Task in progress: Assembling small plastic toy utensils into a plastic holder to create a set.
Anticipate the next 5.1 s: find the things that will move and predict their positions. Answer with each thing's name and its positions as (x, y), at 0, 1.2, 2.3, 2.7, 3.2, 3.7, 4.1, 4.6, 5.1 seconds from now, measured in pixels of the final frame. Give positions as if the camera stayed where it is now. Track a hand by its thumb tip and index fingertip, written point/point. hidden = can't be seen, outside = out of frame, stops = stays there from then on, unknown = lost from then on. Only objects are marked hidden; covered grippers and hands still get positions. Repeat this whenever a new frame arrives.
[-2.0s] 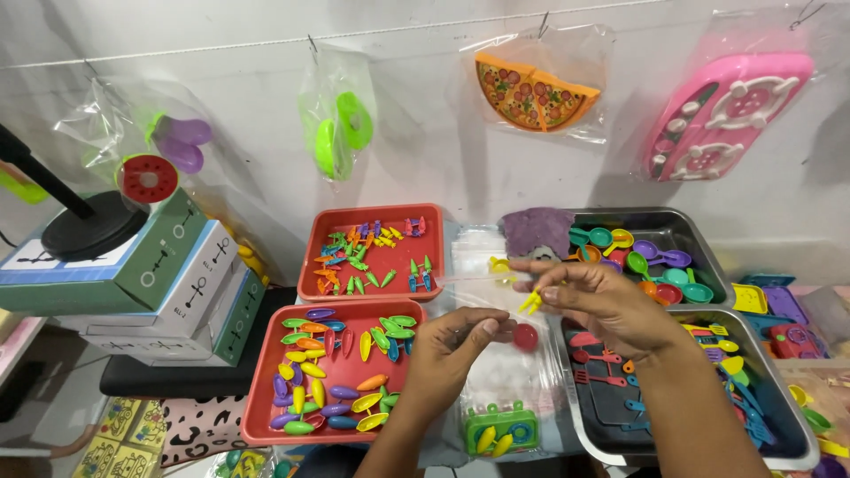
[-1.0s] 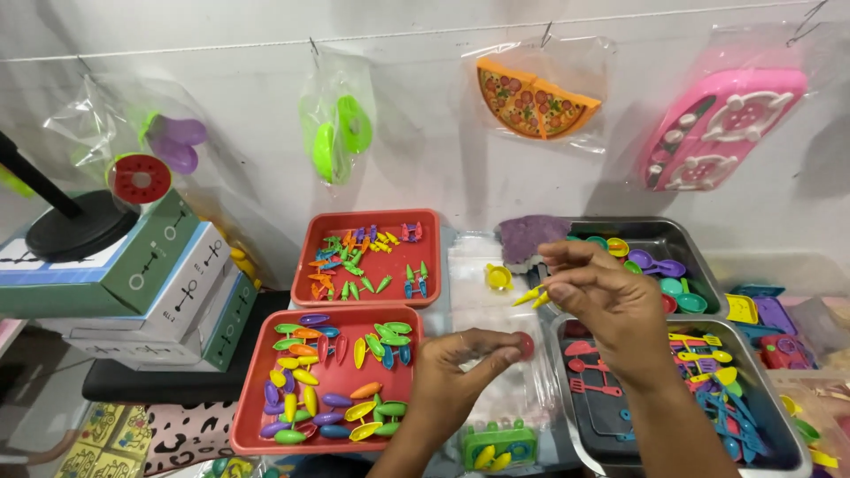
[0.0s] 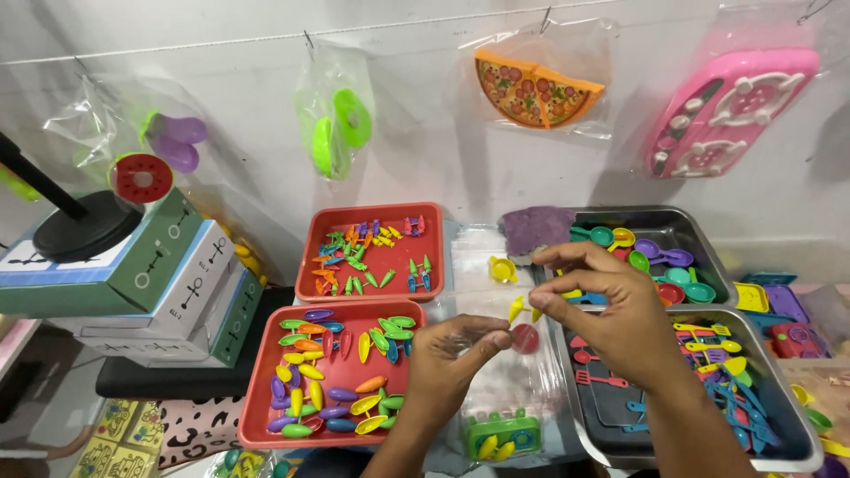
clear plastic bag: (505, 376) (506, 378) (485, 368) (492, 329) (544, 265) (540, 262) (524, 259) (515, 298) (504, 310)
green toy stove: (502, 434) (501, 436) (492, 426) (481, 365) (502, 357) (500, 355) (498, 357) (498, 353) (497, 350)
small yellow two-pronged toy piece: (525, 309) (524, 301) (487, 311) (518, 302) (551, 271) (528, 334) (526, 338) (525, 338) (519, 347)
left hand: (505, 342)/(507, 329) (509, 349)/(507, 336) (469, 319)/(477, 296) (481, 388)/(481, 279) (508, 382)/(510, 340) (506, 377)/(507, 333) (504, 381)/(505, 333) (508, 384)/(505, 324) (508, 377)/(504, 314)
right hand: (539, 307)/(532, 299) (538, 298)/(540, 291) (498, 372)/(490, 361) (522, 337)/(513, 321) (573, 292)/(553, 253) (550, 315)/(535, 275) (538, 323)/(524, 304) (545, 313)/(541, 291) (541, 324)/(535, 298)

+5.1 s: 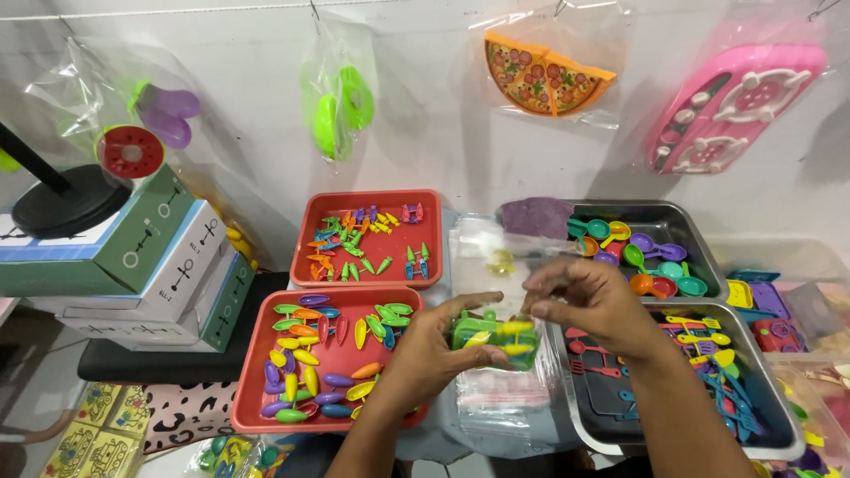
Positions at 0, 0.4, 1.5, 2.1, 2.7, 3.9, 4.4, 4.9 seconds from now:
clear plastic bag: (502, 299) (499, 293) (466, 319) (476, 342) (461, 336) (476, 366) (462, 342) (455, 330)
green toy stove: (494, 339) (488, 329) (483, 348) (472, 385) (459, 386) (459, 393) (464, 387) (456, 380)
small yellow two-pronged toy piece: (517, 336) (512, 332) (497, 345) (490, 377) (476, 380) hidden hidden hidden
red toy ladle: hidden hidden hidden (508, 330) (493, 332) hidden (486, 330) (489, 333)
yellow toy pot: (501, 262) (501, 262) (501, 262) (501, 262) (501, 262) (471, 321) (443, 301) (429, 349)
left hand: (505, 365)/(501, 303) (502, 354)/(496, 301) (477, 322)/(451, 257) (458, 290)/(459, 287) (457, 304)/(455, 269) (503, 350)/(502, 314) (457, 310)/(464, 275) (426, 315)/(443, 263)
right hand: (538, 313)/(533, 288) (523, 315)/(510, 272) (501, 356)/(488, 322) (530, 307)/(523, 280) (515, 256)/(513, 241) (504, 324)/(501, 309) (495, 335)/(526, 229) (501, 319)/(495, 309)

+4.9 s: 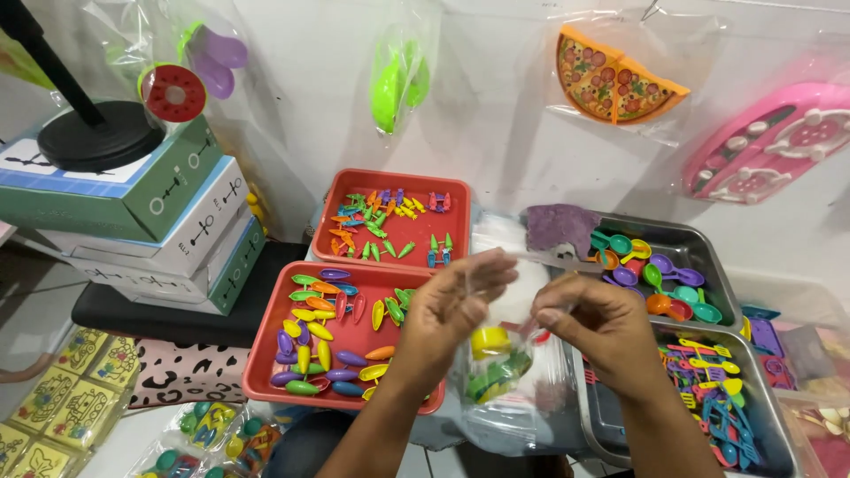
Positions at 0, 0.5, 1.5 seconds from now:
clear plastic bag: (502, 325) (549, 349) (515, 289)
green toy stove: (498, 376) (541, 375) (502, 344)
yellow toy pot: (490, 341) (517, 344) (485, 301)
left hand: (488, 306)/(500, 256) (538, 366)/(546, 342) (507, 315)/(502, 293)
right hand: (544, 321)/(540, 311) (634, 294)/(615, 283) (531, 318)/(538, 322)

